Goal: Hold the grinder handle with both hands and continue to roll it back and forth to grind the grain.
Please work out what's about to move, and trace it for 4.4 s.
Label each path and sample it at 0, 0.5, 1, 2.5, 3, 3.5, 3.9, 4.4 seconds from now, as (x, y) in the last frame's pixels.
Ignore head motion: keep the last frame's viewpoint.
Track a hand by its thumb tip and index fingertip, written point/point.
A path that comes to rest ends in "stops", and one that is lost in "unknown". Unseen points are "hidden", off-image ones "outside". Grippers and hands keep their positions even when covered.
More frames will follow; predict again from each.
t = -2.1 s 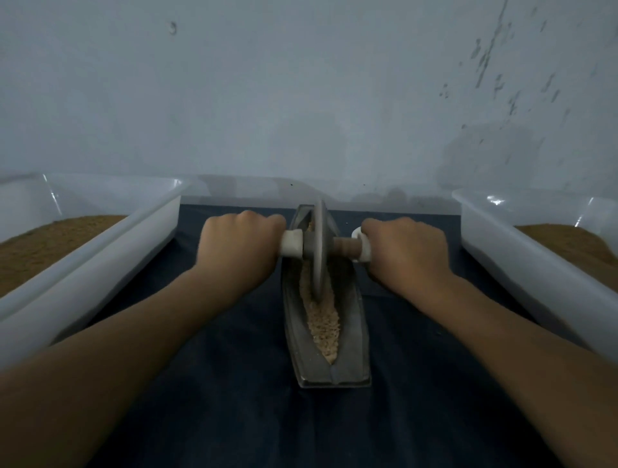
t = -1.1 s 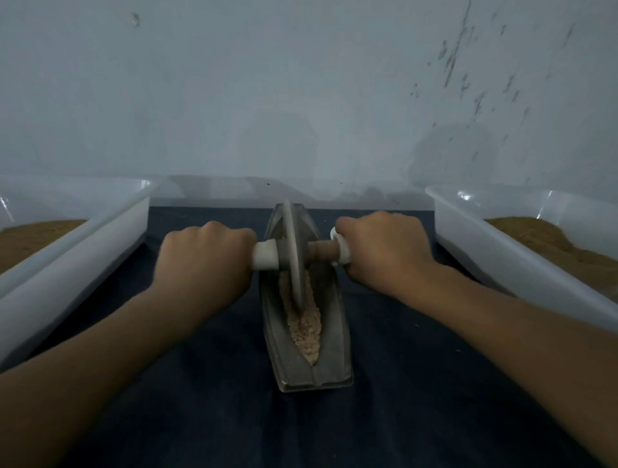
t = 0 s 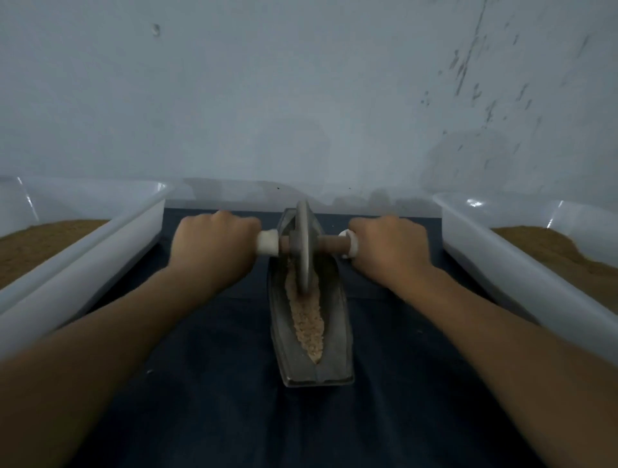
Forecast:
metal grinding wheel with white-wrapped handles: (304, 245) (298, 248) (314, 261) (317, 276) (316, 277) (301, 263) (302, 247) (305, 234)
left hand: (246, 243)/(245, 240) (244, 253)/(239, 253) (243, 253)/(245, 247) (233, 270)/(228, 262) (235, 269)/(234, 260) (245, 265)/(244, 260) (254, 248)/(251, 247) (257, 238)/(252, 233)
right hand: (351, 248)/(357, 246) (350, 248)/(356, 245) (359, 261)/(370, 262) (375, 286)/(382, 273) (372, 285)/(379, 276) (370, 274)/(378, 265) (344, 250)/(345, 246) (347, 243)/(348, 237)

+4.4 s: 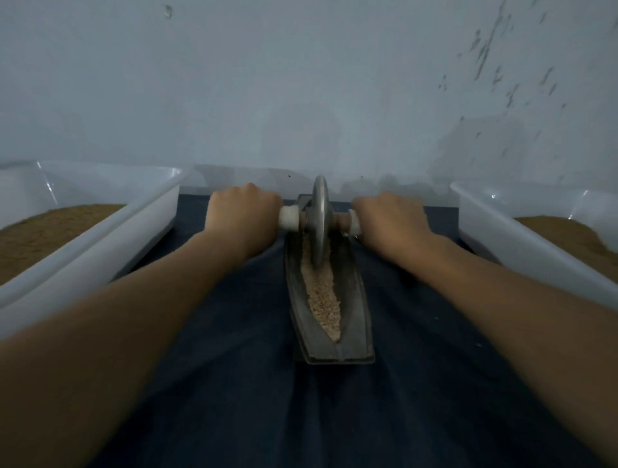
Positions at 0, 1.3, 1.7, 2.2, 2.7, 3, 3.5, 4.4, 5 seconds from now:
metal grinding wheel with white-wrapped handles: (320, 221) (316, 247) (321, 254) (329, 249) (326, 250) (324, 224) (319, 230) (327, 253) (319, 221)
left hand: (272, 224)/(267, 220) (248, 258)/(243, 252) (244, 258)/(243, 252) (256, 246)/(255, 240) (256, 250)/(259, 241) (269, 219)/(267, 215) (267, 233)/(264, 231) (252, 258)/(254, 246) (268, 225)/(266, 223)
right hand: (362, 230)/(363, 224) (381, 247)/(381, 237) (388, 264)/(396, 251) (380, 255)/(394, 248) (384, 263)/(392, 252) (363, 231)/(372, 229) (369, 235)/(372, 228) (387, 270)/(394, 256) (354, 228)/(368, 222)

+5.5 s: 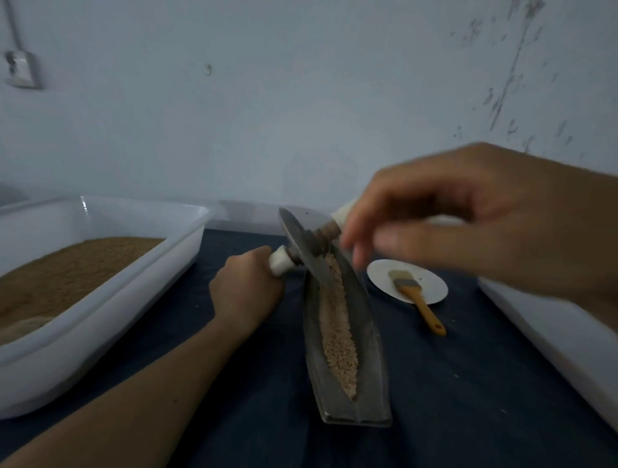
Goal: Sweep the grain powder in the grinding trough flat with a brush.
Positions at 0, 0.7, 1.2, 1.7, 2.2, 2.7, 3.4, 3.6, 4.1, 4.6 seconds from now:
metal grinding wheel with white-wrapped handles: (307, 247) (245, 219) (262, 226) (227, 217) (249, 219) (248, 218) (252, 220) (257, 223) (264, 228) (265, 228)
orange-handled brush: (417, 299) (419, 297) (345, 232) (321, 297) (317, 284) (325, 277) (339, 300) (340, 332) (327, 359) (332, 364)
left hand: (275, 269)/(269, 274) (239, 259)/(235, 259) (248, 261)/(245, 261) (236, 258)/(232, 262) (246, 260)/(240, 258) (248, 261)/(240, 257) (249, 262)/(243, 257) (252, 264)/(244, 257) (255, 266)/(248, 261) (256, 266)/(249, 267)
right hand: (344, 251)/(329, 257) (420, 329)/(422, 300) (357, 234)/(355, 244) (338, 287)/(352, 312) (334, 288)/(346, 304) (340, 281)/(343, 291) (352, 279)/(352, 296) (363, 309)/(362, 326) (333, 340)/(345, 368) (337, 329)/(358, 355)

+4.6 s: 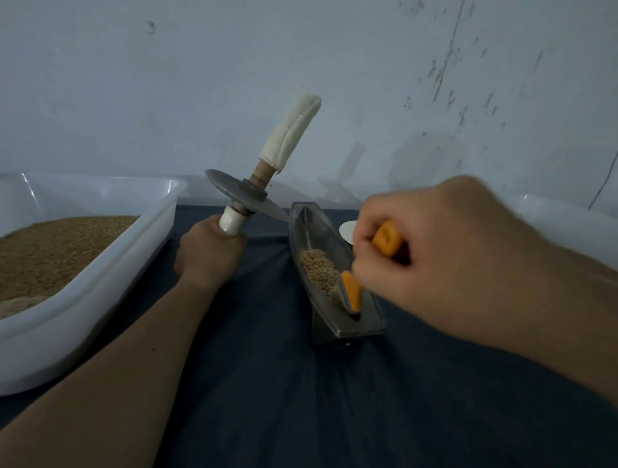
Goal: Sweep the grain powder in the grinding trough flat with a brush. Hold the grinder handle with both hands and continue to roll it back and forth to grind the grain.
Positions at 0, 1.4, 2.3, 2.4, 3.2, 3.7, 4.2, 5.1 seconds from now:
metal grinding wheel with white-wrapped handles: (247, 195) (259, 202) (264, 208) (265, 195) (329, 245) (315, 235) (317, 227) (328, 254)
orange-handled brush: (361, 272) (385, 226) (396, 251) (396, 251) (401, 262) (405, 270) (405, 270) hidden
left hand: (241, 232)/(235, 233) (245, 235)/(241, 232) (249, 233)/(247, 233) (250, 227)/(248, 225) (278, 244)/(274, 242) (276, 239)/(273, 238) (279, 225)/(275, 223) (269, 256)/(263, 251)
right hand: (357, 251)/(373, 269) (417, 200)/(405, 213) (391, 274)/(379, 256) (391, 275)/(377, 258) (372, 254)/(369, 241) (349, 242)/(366, 241) (341, 229)/(353, 229) (364, 251)/(380, 247)

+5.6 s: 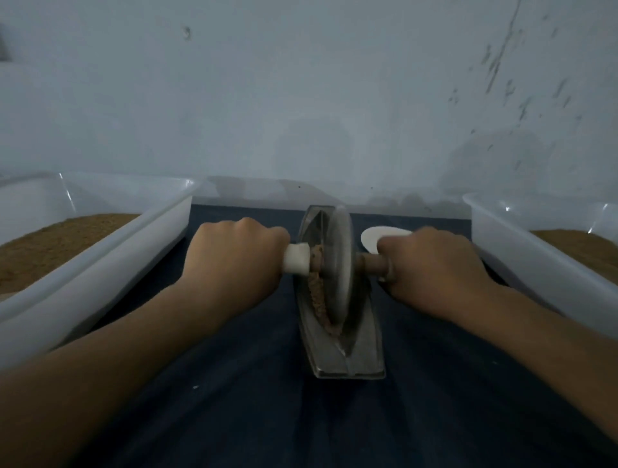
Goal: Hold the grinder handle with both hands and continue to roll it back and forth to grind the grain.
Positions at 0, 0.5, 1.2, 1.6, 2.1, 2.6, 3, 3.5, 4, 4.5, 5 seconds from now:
metal grinding wheel with white-wrapped handles: (337, 263) (334, 270) (325, 243) (342, 266) (335, 263) (338, 267) (335, 249) (331, 240) (328, 234) (331, 248) (340, 262)
left hand: (257, 264)/(259, 256) (264, 274)/(261, 266) (277, 246)/(271, 244) (264, 262)/(268, 255) (266, 259)/(269, 254) (267, 271)/(264, 262) (279, 244)/(277, 241) (279, 242)/(280, 240) (279, 232)/(278, 233) (280, 248)/(280, 246) (270, 259)/(266, 254)
right hand: (382, 267)/(400, 260) (391, 273)/(405, 262) (363, 246)/(375, 239) (385, 276)/(405, 273) (382, 275)/(395, 264) (387, 276)/(407, 262) (375, 257)/(383, 255) (370, 247)/(379, 246) (361, 241)/(368, 232) (370, 256)/(378, 251) (392, 278)/(405, 268)

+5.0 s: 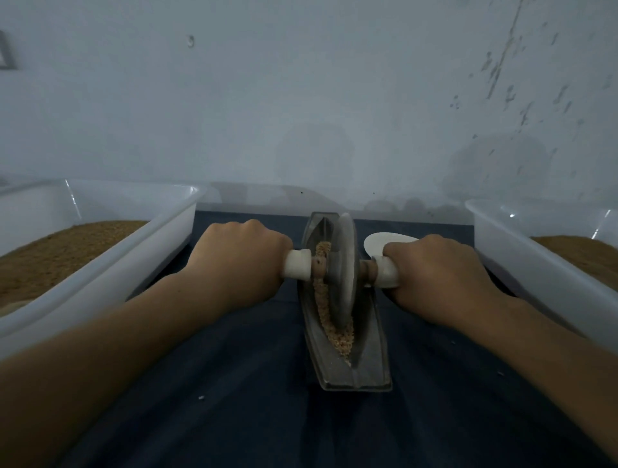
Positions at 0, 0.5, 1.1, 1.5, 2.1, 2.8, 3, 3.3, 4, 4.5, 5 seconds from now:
metal grinding wheel with white-wrapped handles: (344, 268) (340, 274) (339, 277) (339, 255) (330, 261) (344, 277) (330, 239) (347, 281) (327, 242) (337, 248) (333, 251)
left hand: (274, 266)/(270, 261) (269, 278)/(265, 271) (265, 277)/(263, 269) (283, 249)/(280, 245) (279, 266)/(273, 263) (268, 276)/(269, 265) (282, 238)/(280, 239) (277, 273)/(271, 268) (284, 240)/(281, 242) (288, 239)/(284, 236) (286, 256)/(282, 252)
right hand: (395, 285)/(409, 275) (396, 286)/(408, 275) (399, 286)/(407, 274) (386, 270)/(391, 263) (386, 275)/(392, 265) (398, 293)/(407, 281) (364, 246)/(371, 240) (395, 292)/(407, 282) (367, 252)/(372, 245) (371, 260)/(380, 254) (369, 259)/(378, 256)

